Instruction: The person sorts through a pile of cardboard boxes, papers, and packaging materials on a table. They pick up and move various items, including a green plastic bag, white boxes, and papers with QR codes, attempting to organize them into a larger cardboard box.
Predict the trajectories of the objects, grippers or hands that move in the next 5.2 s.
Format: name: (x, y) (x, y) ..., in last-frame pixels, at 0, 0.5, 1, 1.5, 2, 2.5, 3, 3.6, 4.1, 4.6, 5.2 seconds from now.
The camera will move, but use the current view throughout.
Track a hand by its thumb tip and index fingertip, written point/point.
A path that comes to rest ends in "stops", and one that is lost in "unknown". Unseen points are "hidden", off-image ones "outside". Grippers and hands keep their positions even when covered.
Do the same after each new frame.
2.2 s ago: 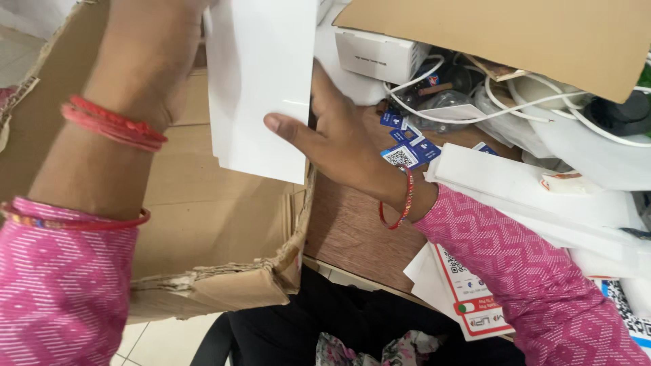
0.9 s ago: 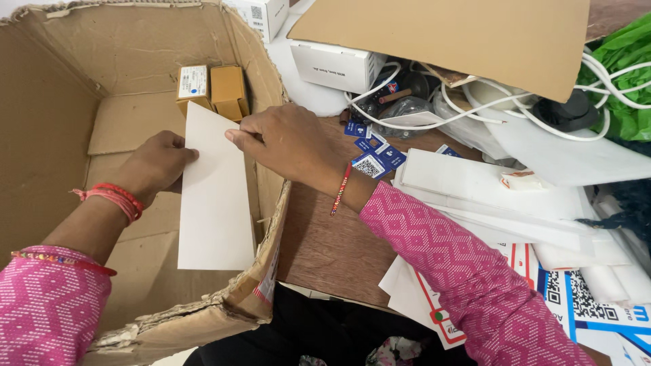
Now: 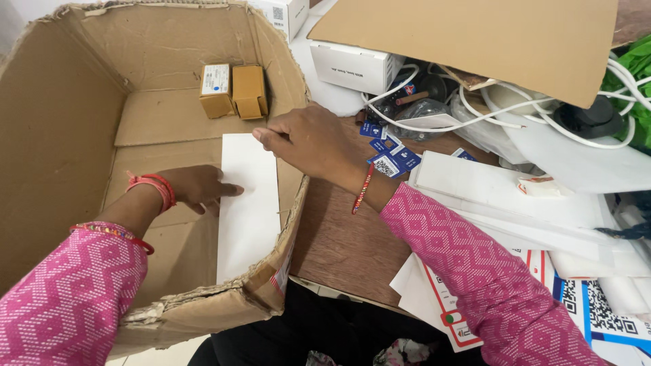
plain white envelope stack: (248, 206) (250, 201) (263, 189) (263, 189) (263, 189) (263, 189) (263, 189) (263, 189) hidden hidden hidden
white envelopes with red-printed flap: (503, 191) (503, 191) (503, 191) (511, 201) (508, 211) (563, 183) (572, 151) (571, 7) (200, 135) (236, 220) (253, 193)
left hand: (239, 187)/(219, 192) (230, 176)/(222, 191) (236, 100)/(234, 85) (430, 172)/(425, 169) (444, 214)/(468, 182) (465, 157)/(464, 153) (499, 156)/(519, 121) outside (193, 91)/(173, 71) (238, 194)/(216, 186) (273, 110)/(269, 103)
right hand: (256, 134)/(278, 148) (261, 132)/(280, 150) (271, 125)/(274, 125) (474, 219)/(460, 179) (491, 243)/(493, 179) (528, 185)/(534, 162) (551, 160)/(570, 150) outside (221, 56)/outside (244, 110)/(245, 101) (282, 90)/(279, 62)

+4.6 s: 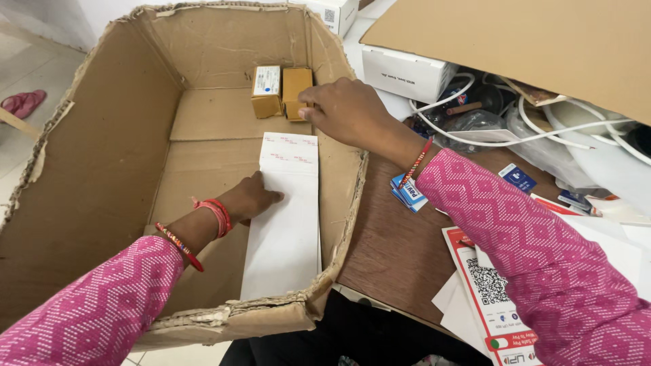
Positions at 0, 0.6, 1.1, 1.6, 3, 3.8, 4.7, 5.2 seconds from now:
white envelopes with red-printed flap: (285, 217) (288, 192) stops
white envelope bunch with QR print: (604, 235) (604, 235) (633, 256) (637, 256) (629, 138) (448, 139) (483, 116) (365, 69)
left hand: (284, 192)/(263, 183) (326, 113)/(320, 106) (535, 229)/(531, 188) (537, 276)/(552, 204) (522, 194)/(538, 98) (439, 162)/(444, 141) (475, 140)/(458, 119) outside
right hand: (303, 113)/(304, 104) (345, 96)/(346, 69) (574, 226)/(564, 201) (588, 211)/(579, 202) (536, 233)/(542, 192) (533, 185)/(526, 159) (470, 162)/(486, 119) (429, 25)/outside

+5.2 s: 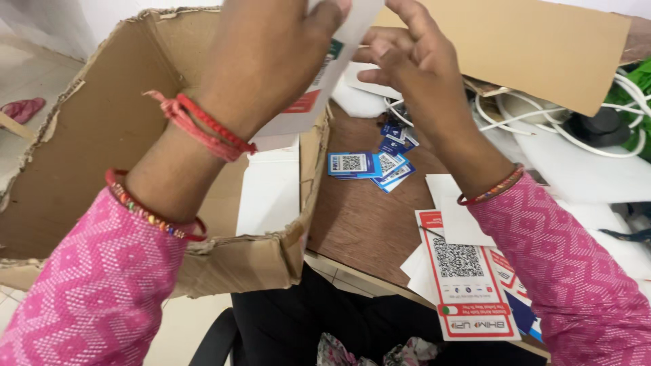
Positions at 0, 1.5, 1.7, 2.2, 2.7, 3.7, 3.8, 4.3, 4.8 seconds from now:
white envelope bunch with QR print: (320, 66) (288, 176) stops
long plain white envelope: (458, 208) (458, 208) (458, 208) (492, 238) (496, 186) (487, 188) (478, 187) (475, 223) (469, 229)
red BHIM UPI QR cards: (463, 272) (463, 272) (463, 272) (450, 276) (407, 191) (387, 183) stops
dark blue Paytm QR card: (538, 332) (538, 332) (538, 332) (538, 332) (538, 332) (468, 226) stops
light blue Paytm Accepted Here card: (557, 335) (557, 335) (557, 335) (557, 335) (557, 335) (532, 242) (540, 234) stops
white foam sheet: (585, 173) (585, 173) (585, 173) (585, 173) (585, 173) (585, 173) (585, 173) (632, 150) (605, 176)
folded white foam pouch: hidden hidden hidden hidden hidden (589, 237) (589, 237) (589, 237) (542, 266)
left hand: (338, 9)/(320, 2) (331, 118)/(331, 110) (408, 149)/(408, 135) (468, 350)/(513, 322) (442, 249)/(455, 229) (480, 238)/(461, 202) (475, 207)/(466, 194) (444, 196)/(449, 196) (444, 198)/(448, 199)
right hand: (380, 43)/(382, 1) (338, 116)/(340, 90) (420, 152)/(418, 112) (518, 272)/(490, 211) (506, 226)/(514, 175) (485, 228)/(496, 184) (470, 222)/(484, 185) (586, 181)/(603, 163) (521, 225)/(548, 213)

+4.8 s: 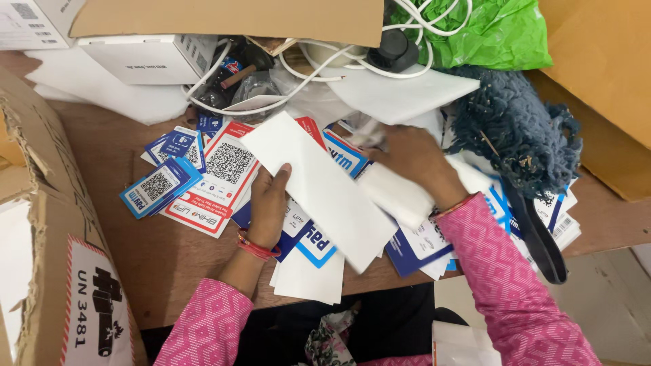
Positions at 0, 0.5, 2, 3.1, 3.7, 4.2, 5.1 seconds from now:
long plain white envelope: (319, 191) (308, 210) (308, 212) (305, 211) (307, 267) (316, 240) (314, 248)
white envelope with red and green QR label: hidden hidden (418, 108) (438, 100) (284, 199) (274, 175) (271, 168)
white foam sheet: (402, 94) (402, 94) (410, 38) (379, 27) (383, 94) stops
rolled white foam pieces: (463, 178) (265, 231) stops
folded white foam pouch: (395, 193) (362, 215) stops
left hand: (286, 167)/(292, 164) (277, 168)/(283, 160) (283, 167)/(288, 159) (276, 168)/(277, 156) (275, 173)/(279, 156) (262, 170)/(262, 153) (258, 167)/(253, 145)
right hand: (369, 158)/(387, 135) (366, 129)/(362, 124) (427, 62)/(434, 64) (434, 21)/(445, 7) (261, 130)/(262, 116) (390, 272)/(366, 225) (358, 181)/(384, 176)

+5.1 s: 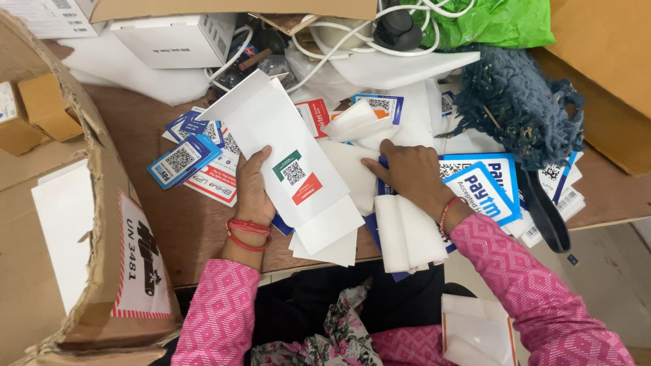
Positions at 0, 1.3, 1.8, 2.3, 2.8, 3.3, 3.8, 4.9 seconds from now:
long plain white envelope: (325, 224) (317, 192) outside (108, 301) (125, 303) (70, 312) hidden hidden
white envelope with red and green QR label: (282, 150) (263, 99) outside (70, 229) (92, 227) (65, 201) stops
left hand: (269, 150)/(263, 131) (250, 109)/(230, 82) outside (40, 244)/(30, 251) (105, 249)/(74, 225) (36, 138)/(9, 130) (354, 138)/(352, 133) (419, 121)/(404, 103)
right hand: (363, 163)/(388, 158) (315, 149)/(300, 127) outside (24, 174)/(33, 159) (10, 180)/(30, 169) (26, 125)/(16, 112) (403, 120)/(401, 119) (447, 83)/(441, 82)

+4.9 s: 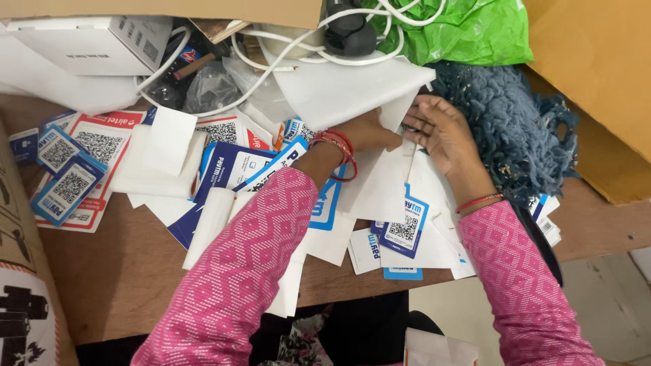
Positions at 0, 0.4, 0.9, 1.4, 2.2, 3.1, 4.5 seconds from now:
white envelopes with open flap: (384, 163) (380, 148) (394, 91) (425, 73) (450, 48) outside (9, 277)
left hand: (391, 146)/(379, 124) (382, 133)/(372, 132) (359, 115)/(360, 110) (396, 124)/(388, 115) (410, 107)/(407, 96) outside outside
right hand: (425, 106)/(419, 103) (392, 130)/(401, 107) (393, 129)/(412, 102) (423, 100)/(437, 87) (466, 79)/(467, 60) outside outside

